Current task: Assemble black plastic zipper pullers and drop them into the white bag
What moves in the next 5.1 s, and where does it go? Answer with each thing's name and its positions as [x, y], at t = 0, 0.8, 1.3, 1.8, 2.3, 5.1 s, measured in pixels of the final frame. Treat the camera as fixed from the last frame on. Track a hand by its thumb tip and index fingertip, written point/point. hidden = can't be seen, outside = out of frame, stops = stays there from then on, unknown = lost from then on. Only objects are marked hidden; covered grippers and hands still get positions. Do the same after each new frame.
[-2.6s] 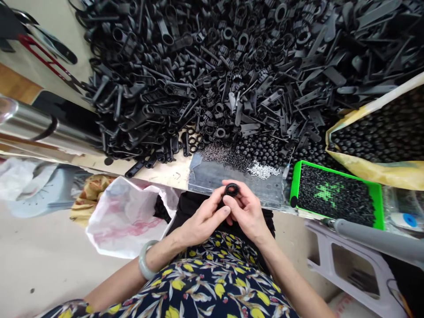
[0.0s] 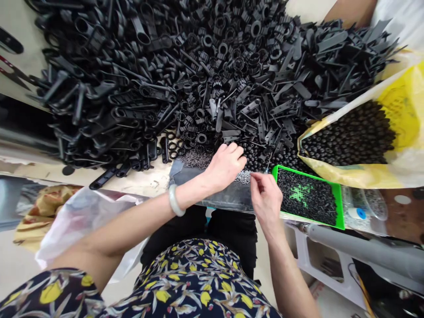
gray electric screwdriver: [351, 247] [351, 247] [351, 247] [351, 247] [351, 247] [299, 183]
left hand: [241, 162]/[241, 166] [228, 188]/[229, 185] [222, 188]/[223, 184] [222, 188]/[223, 185] [223, 188]/[224, 184] [224, 188]/[226, 182]
right hand: [254, 178]/[250, 175] [244, 182]/[243, 185] [243, 183]/[243, 185] [243, 187]/[241, 190] [229, 188]/[230, 192] [249, 176]/[258, 173]

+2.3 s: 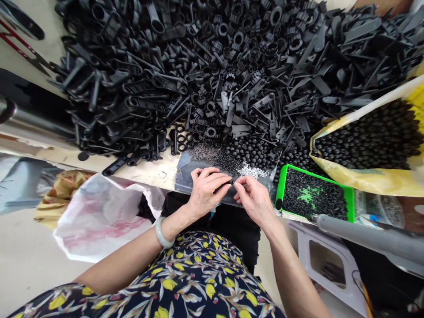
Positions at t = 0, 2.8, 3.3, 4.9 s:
gray electric screwdriver: [361, 237] [312, 186] [290, 176] hidden
right hand: [236, 184]/[236, 188] [261, 173]/[270, 170] [248, 168]/[256, 166] unknown

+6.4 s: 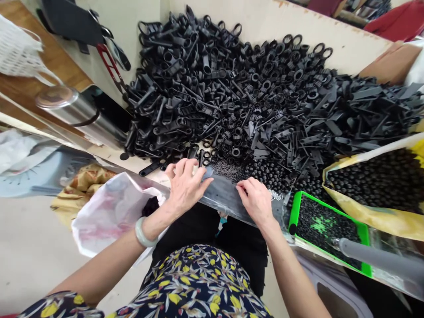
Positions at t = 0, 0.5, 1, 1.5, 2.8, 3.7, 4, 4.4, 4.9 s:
left hand: [210, 178]/[205, 175] [241, 186]/[236, 187] [228, 188]/[226, 191] [239, 192]/[236, 197] [244, 197]/[240, 204] [243, 199]/[241, 203] [245, 200]/[242, 204] [244, 201]/[241, 206] [243, 198]/[239, 203]
right hand: [238, 186]/[238, 189] [248, 189]/[245, 190] [244, 189]/[243, 190] [242, 193]/[240, 193] [243, 199]/[241, 198] [244, 201]/[241, 200] [245, 201]/[242, 202] [245, 204]/[241, 202] [245, 203]/[241, 197]

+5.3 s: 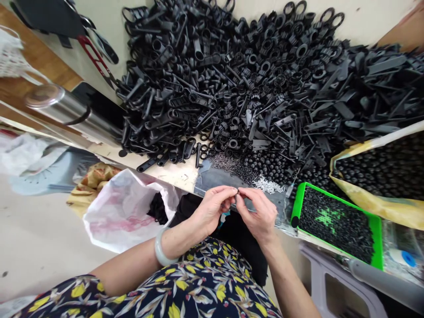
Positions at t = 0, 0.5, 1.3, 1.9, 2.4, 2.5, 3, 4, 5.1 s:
black plastic ring-ended puller: [198, 155] [198, 155] [200, 153] [211, 177] [215, 182] [219, 186] [224, 194] stops
tiny black pin with spring: [238, 190] [239, 191] [235, 194] [237, 196] [239, 195] [239, 195] [235, 199] [231, 196] hidden
left hand: [240, 191]/[236, 197] [240, 192]/[237, 196] [199, 160]/[197, 157] [210, 182]/[207, 184] [222, 186]/[216, 183] [228, 192]/[223, 186] [234, 201]/[230, 196] [233, 206]/[239, 194] [231, 204]/[235, 191]
right hand: [241, 196]/[238, 190] [241, 196]/[238, 194] [239, 196]/[236, 196] [240, 198]/[238, 196] [241, 198]/[239, 197] [241, 198]/[239, 197] [237, 203]/[235, 201] [234, 200]/[230, 195] [233, 196]/[232, 198]

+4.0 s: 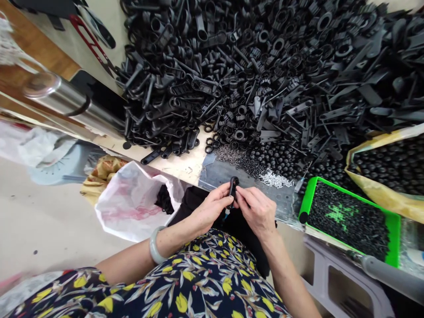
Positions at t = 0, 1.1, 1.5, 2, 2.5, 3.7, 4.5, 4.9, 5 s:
black plastic ring-ended puller: [233, 190] [229, 188] [228, 189] [228, 190] [228, 190] [231, 191] [220, 175] stops
left hand: [239, 200]/[245, 188] [237, 198]/[241, 184] [236, 197]/[240, 183] [236, 197]/[239, 182] [236, 198]/[239, 183] [236, 195]/[238, 184] [227, 173]/[224, 170] [226, 181]/[228, 169] [227, 180]/[229, 169]
right hand: [240, 194]/[236, 189] [239, 190]/[237, 192] [239, 191]/[241, 198] [241, 192]/[238, 195] [238, 190]/[239, 191] [246, 194]/[236, 186] [268, 139]/[271, 141] [252, 170]/[255, 173] [255, 171]/[257, 173]

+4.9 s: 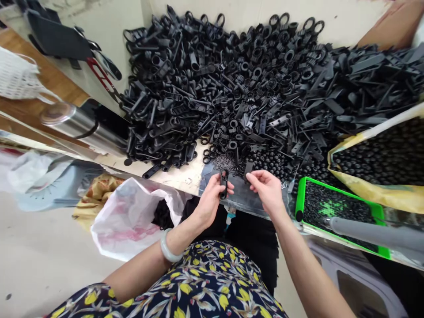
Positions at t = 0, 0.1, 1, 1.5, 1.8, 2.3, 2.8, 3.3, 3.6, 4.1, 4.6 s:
black plastic ring-ended puller: [223, 183] [222, 182] [234, 189] [237, 190] [238, 193] [235, 192] [242, 200] [238, 196] [236, 187] [242, 192] [242, 186]
flat black plastic cover strip: [248, 170] [254, 169] [234, 199] [236, 197] [238, 198] [234, 197] [241, 206] [238, 202] [240, 190] hidden hidden
left hand: [225, 187]/[226, 176] [226, 186]/[226, 176] [239, 189]/[238, 186] [240, 192]/[243, 189] [242, 194]/[244, 191] [242, 191]/[243, 192] [244, 200]/[244, 188] [242, 196]/[244, 193] [220, 187]/[223, 173] [242, 192]/[248, 191] [246, 190]/[250, 184]
right hand: [247, 175]/[250, 178] [250, 175]/[252, 178] [237, 203]/[237, 205] [238, 201]/[237, 206] [238, 201]/[239, 208] [246, 200]/[245, 190] [232, 208]/[230, 205] [229, 207]/[228, 211] [238, 198]/[235, 188] [277, 183]/[271, 178] [270, 171]/[267, 166]

